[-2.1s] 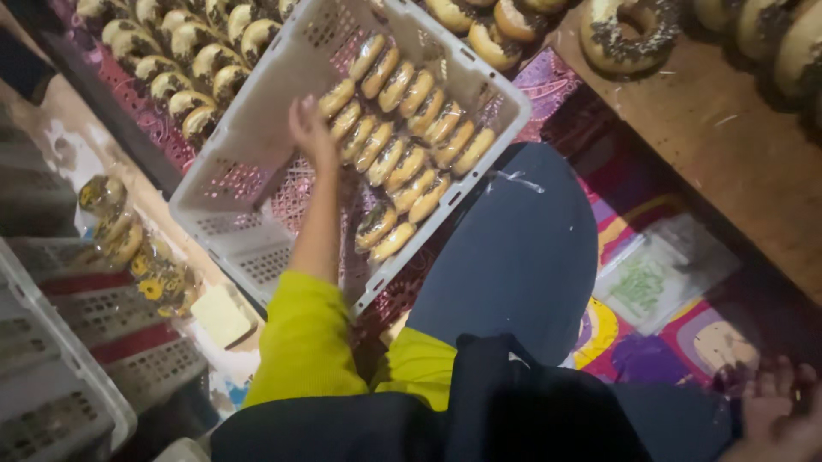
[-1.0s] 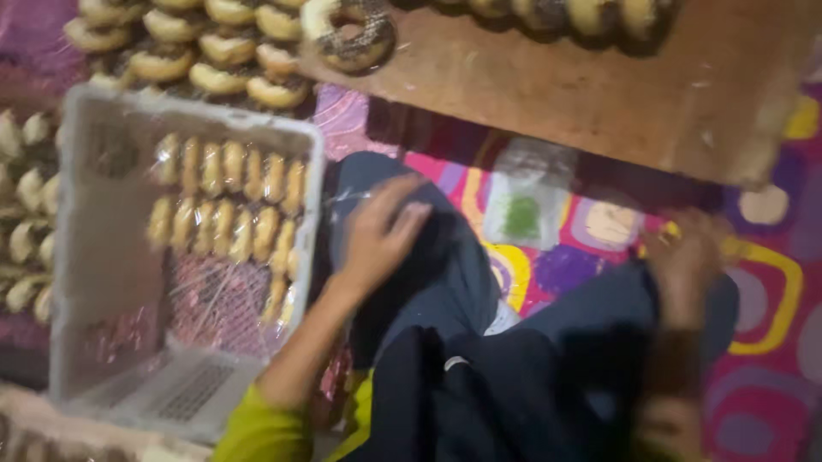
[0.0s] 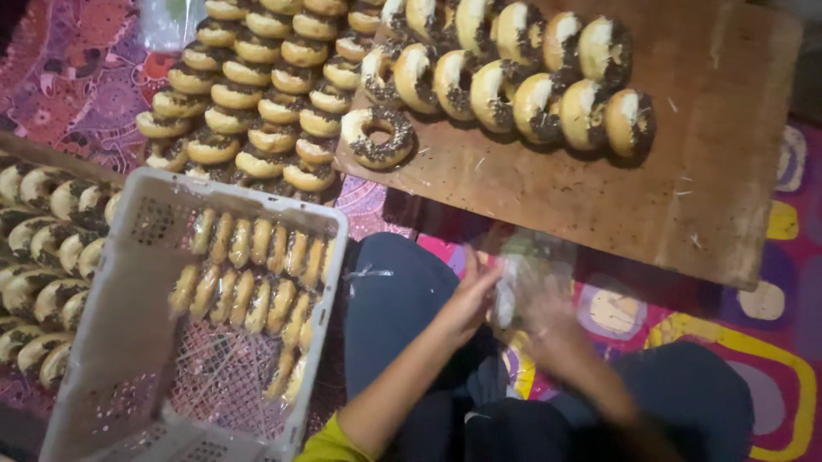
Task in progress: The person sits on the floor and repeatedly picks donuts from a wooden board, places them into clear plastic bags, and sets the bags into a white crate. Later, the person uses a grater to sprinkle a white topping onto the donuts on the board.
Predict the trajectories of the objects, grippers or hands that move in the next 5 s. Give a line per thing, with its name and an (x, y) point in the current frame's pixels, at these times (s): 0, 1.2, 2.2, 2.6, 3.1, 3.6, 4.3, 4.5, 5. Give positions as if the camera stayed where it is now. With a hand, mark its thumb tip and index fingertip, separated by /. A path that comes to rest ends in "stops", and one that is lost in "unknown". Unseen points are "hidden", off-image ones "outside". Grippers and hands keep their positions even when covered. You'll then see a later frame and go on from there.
chocolate sprinkle donut: (378, 137) (613, 200) (576, 328) (581, 405) (543, 456) (522, 412) (406, 315) (461, 317) (632, 306)
clear plastic bag: (520, 282) (448, 262) (586, 338) (597, 417) outside (530, 434) (405, 313) (461, 318) (631, 309)
left hand: (495, 263)/(479, 244) (419, 240)/(446, 231) (549, 304)/(555, 284) (545, 346)/(557, 342) (530, 418)/(543, 407) (476, 344)/(503, 331) (375, 332)/(374, 325) (425, 339)/(425, 321) (508, 318)/(510, 270)
right hand: (508, 331)/(512, 284) (575, 214)/(695, 217) (594, 361)/(643, 333) (612, 380)/(604, 351) (657, 405)/(684, 375) (509, 380)/(502, 344) (442, 312)/(448, 309) (486, 322)/(489, 297) (555, 296)/(563, 290)

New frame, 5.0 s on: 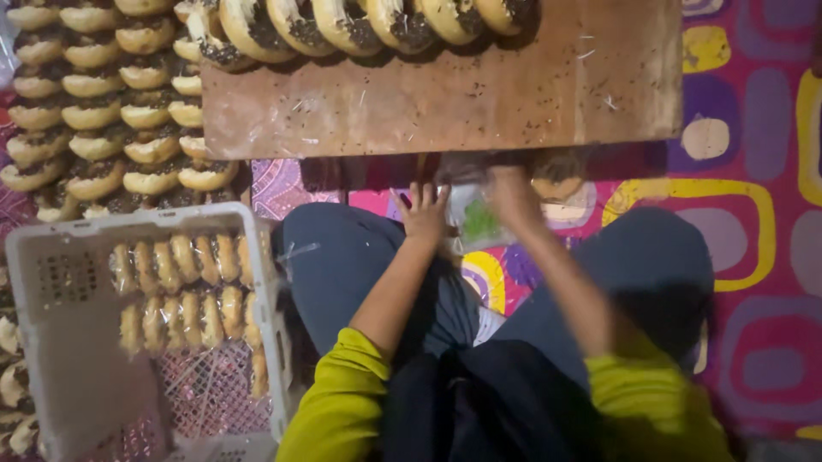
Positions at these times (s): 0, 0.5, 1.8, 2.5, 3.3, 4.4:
chocolate sprinkle donut: (507, 12) (507, 12) (507, 12) (476, 233) (489, 294) (431, 343)
clear plastic bag: (478, 212) (477, 202) (378, 246) (433, 201) (486, 273) (436, 326)
left hand: (457, 230)/(445, 183) (450, 217)/(440, 180) (353, 227)/(370, 217) (400, 192)/(418, 177) (455, 253)/(465, 238) (431, 323)/(441, 309)
right hand: (494, 193)/(501, 185) (447, 180)/(450, 168) (542, 169)/(619, 100) (478, 266)/(572, 190) (517, 241)/(511, 227) (584, 259)/(598, 226)

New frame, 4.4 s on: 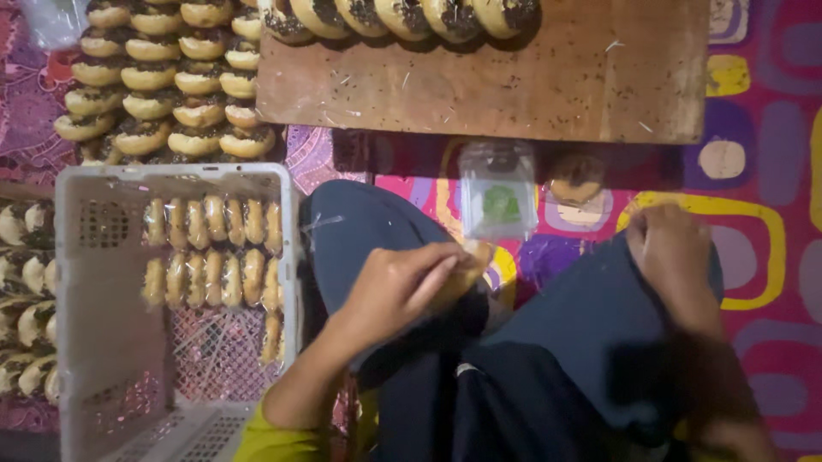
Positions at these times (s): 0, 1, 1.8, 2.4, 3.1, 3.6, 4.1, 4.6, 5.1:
chocolate sprinkle donut: (465, 269) (363, 214) (578, 181) stops
chocolate sprinkle donut: (506, 13) (506, 13) (506, 13) (506, 13) outside (548, 108) (488, 202) (518, 229) (489, 211)
clear plastic bag: (466, 266) (355, 211) (577, 183) stops
clear plastic bag: hidden hidden (499, 191) (499, 205) (365, 195) (390, 198) (407, 179) (434, 198) (484, 210)
left hand: (459, 269)/(469, 258) (337, 246)/(332, 243) (468, 224)/(463, 197) (471, 200)/(458, 166) (324, 182)/(344, 164) (356, 190)/(377, 172) (377, 180)/(397, 163) (384, 187)/(410, 169) (476, 202)/(478, 180)
right hand: (603, 244)/(621, 213) (413, 217)/(408, 215) (597, 175)/(616, 166) (484, 191)/(485, 191) (461, 18)/outside (521, 149)/(616, 110) (482, 249)/(589, 174) (505, 254)/(622, 192) (480, 251)/(589, 165)

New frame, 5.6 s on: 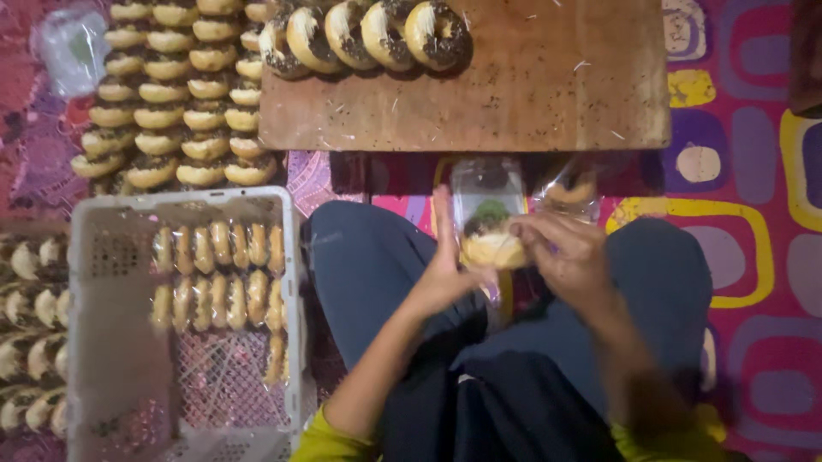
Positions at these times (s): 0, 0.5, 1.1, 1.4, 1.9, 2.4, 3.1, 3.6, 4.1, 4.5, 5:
chocolate sprinkle donut: hidden hidden hidden hidden hidden hidden hidden (547, 209) (174, 345) (193, 365) (201, 370)
chocolate sprinkle donut: (569, 187) (569, 187) (569, 187) (569, 187) (569, 187) (569, 187) (569, 187) (555, 204) (191, 355) (209, 366) (219, 370)
chocolate sprinkle donut: (493, 241) (514, 283) (445, 299) (485, 315) (464, 351) (379, 256) (526, 210) (559, 204) (227, 352) (236, 364) (252, 362)
clear plastic bag: hidden hidden hidden hidden hidden hidden hidden (546, 213) (174, 345) (193, 365) (201, 370)
clear plastic bag: (568, 189) (568, 189) (568, 189) (568, 189) (568, 189) (568, 189) (568, 189) (556, 207) (189, 356) (208, 366) (218, 370)
clear plastic bag: (492, 244) (511, 272) (447, 290) (485, 309) (466, 350) (378, 257) (524, 211) (560, 208) (227, 352) (236, 364) (252, 362)
left hand: (476, 233)/(463, 201) (489, 247)/(503, 244) (429, 261)/(439, 250) (460, 291)/(470, 276) (467, 326)/(487, 322) (354, 281)/(354, 275) (496, 225)/(492, 219) (562, 218)/(524, 202) (252, 370)/(119, 348) (243, 374)/(165, 362) (237, 352)/(193, 359)
right hand: (522, 229)/(526, 213) (533, 247)/(522, 221) (568, 261)/(570, 244) (553, 254)/(562, 253) (491, 353)/(466, 309) (429, 250)/(422, 251) (548, 219)/(549, 209) (584, 216)/(578, 198) (573, 215)/(563, 213) (562, 214)/(553, 212) (562, 218)/(554, 215)

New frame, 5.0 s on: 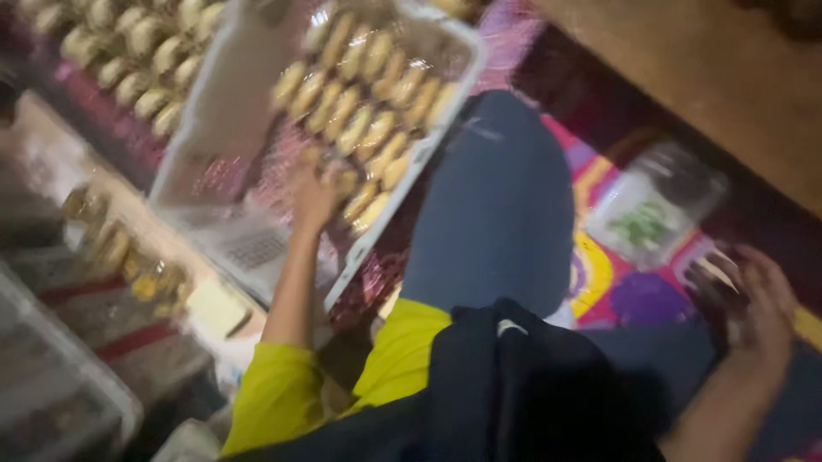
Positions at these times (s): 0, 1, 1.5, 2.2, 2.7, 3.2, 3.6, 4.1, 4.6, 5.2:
chocolate sprinkle donut: (306, 157) (311, 175) stops
chocolate sprinkle donut: (320, 169) (328, 186) stops
chocolate sprinkle donut: (344, 180) (345, 197) stops
chocolate sprinkle donut: outside outside outside outside (797, 253) (775, 264) (732, 356) (666, 372) (590, 257) (535, 189)
clear plastic bag: (306, 157) (311, 175) stops
clear plastic bag: (320, 169) (328, 186) stops
clear plastic bag: (344, 180) (345, 197) stops
clear plastic bag: (652, 212) (674, 210) (556, 134) (625, 157) (708, 188) (748, 239) (698, 324) (627, 344) (576, 263) (529, 189)
left hand: (339, 163)/(301, 142) (648, 182)/(629, 157) (530, 105)/(562, 103) (575, 128)/(614, 127) (673, 159)/(688, 150) (691, 226)/(691, 164) (665, 265)/(682, 261) (634, 307)/(645, 312) (538, 200)/(560, 201) (494, 206)/(494, 194)
right hand: (751, 262)/(737, 251) (648, 232)/(659, 205) outside (739, 145)/outside (664, 245)/outside (750, 272)/(795, 248) (710, 304)/(732, 281) (675, 350)/(746, 287) (600, 235)/(583, 221) (557, 214)/(570, 198)

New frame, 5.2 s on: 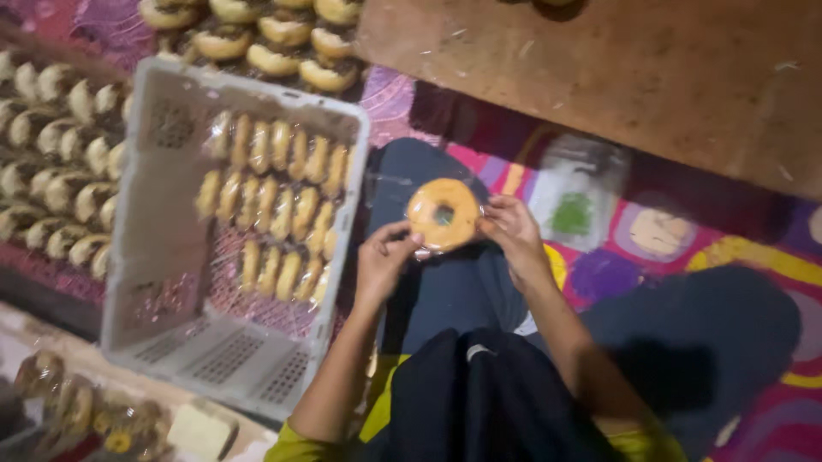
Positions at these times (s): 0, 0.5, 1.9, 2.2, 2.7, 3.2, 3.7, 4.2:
chocolate sprinkle donut: (443, 214) (663, 216) hidden (698, 231) stops
chocolate sprinkle donut: outside outside outside (644, 104) (590, 224) (584, 237) (585, 357) (510, 332)
clear plastic bag: (441, 214) (662, 219) hidden (694, 238) stops
clear plastic bag: (578, 196) (578, 196) (404, 164) (473, 163) (532, 182) (584, 219) (569, 323) (510, 312)
left hand: (420, 236)/(418, 224) (549, 208)/(551, 155) (373, 149)/(398, 141) (434, 145)/(461, 133) (517, 161)/(540, 151) (549, 208)/(542, 163) (559, 285)/(570, 278) (498, 258)/(513, 251)
right hand: (481, 221)/(488, 203) (626, 193)/(657, 191) (591, 121)/(709, 34) (577, 126)/(715, 108) (544, 226)/(694, 176) (600, 231)/(616, 209) (580, 293)/(591, 280) (603, 298)/(612, 274)

